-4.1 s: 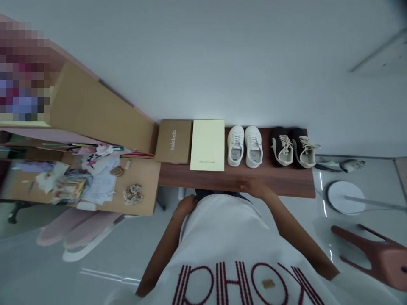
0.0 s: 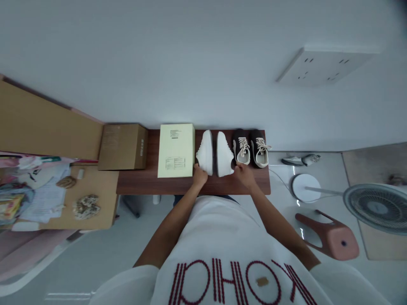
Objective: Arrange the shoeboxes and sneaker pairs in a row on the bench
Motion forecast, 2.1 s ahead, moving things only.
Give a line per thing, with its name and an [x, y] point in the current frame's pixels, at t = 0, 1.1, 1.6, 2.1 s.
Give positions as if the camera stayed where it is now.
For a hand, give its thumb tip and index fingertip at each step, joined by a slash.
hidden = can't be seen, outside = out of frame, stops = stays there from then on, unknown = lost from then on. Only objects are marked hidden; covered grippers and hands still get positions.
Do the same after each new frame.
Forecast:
brown shoebox: [123, 147] [123, 147] [123, 147] [131, 148]
left hand: [203, 171]/[201, 162] [187, 163]/[176, 155] [164, 163]/[156, 157] [122, 165]/[117, 161]

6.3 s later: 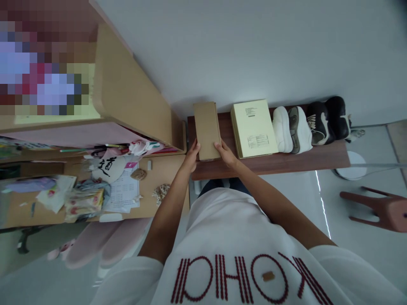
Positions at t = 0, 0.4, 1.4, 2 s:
brown shoebox: [207, 131] [216, 129] [206, 131] [206, 132]
left hand: [199, 143]/[200, 138] [204, 142]/[207, 146] [195, 143]/[191, 141] [196, 142]/[192, 141]

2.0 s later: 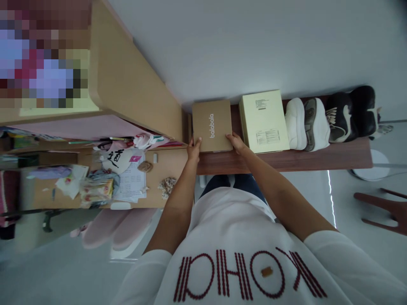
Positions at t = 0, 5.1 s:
pale yellow shoebox: [264, 122] [255, 120]
left hand: [201, 136]/[197, 135] [277, 136]/[265, 125]
right hand: [224, 133]/[223, 131] [311, 133]/[304, 128]

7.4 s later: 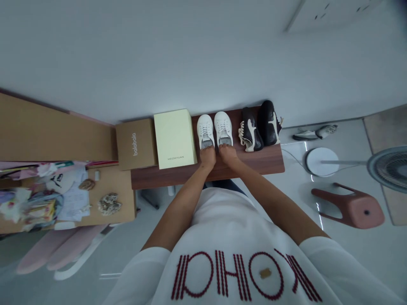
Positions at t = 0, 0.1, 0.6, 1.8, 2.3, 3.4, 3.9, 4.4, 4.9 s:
white sneaker: [223, 132] [223, 132] [223, 133] [223, 133] [223, 133] [225, 133] [232, 149] stops
left hand: [213, 152]/[213, 151] [215, 151]/[211, 147] [253, 153]/[250, 149] [251, 146]/[252, 147] [251, 147]/[250, 147] [211, 149]/[212, 149] [217, 151]/[216, 144] [252, 141]/[256, 138] [232, 157]/[231, 146]
right hand: [223, 151]/[221, 151] [224, 152]/[223, 150] [268, 142]/[275, 141] [261, 147]/[262, 146] [259, 147]/[262, 145] [223, 151]/[222, 149] [258, 158]/[260, 153] [280, 140]/[282, 143] [274, 141]/[279, 137]

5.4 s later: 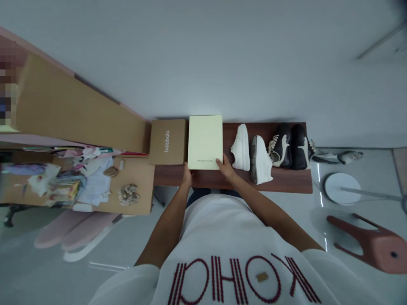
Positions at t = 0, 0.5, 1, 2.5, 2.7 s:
pale yellow shoebox: [205, 142] [212, 144] [214, 149] stops
left hand: [186, 163]/[192, 162] [207, 179]/[207, 164] [202, 166]/[201, 160] [162, 163]/[160, 156] [160, 164]/[157, 156]
right hand: [217, 159]/[221, 154] [228, 156]/[221, 158] [220, 163]/[223, 157] [183, 154]/[194, 152] [184, 156]/[192, 151]

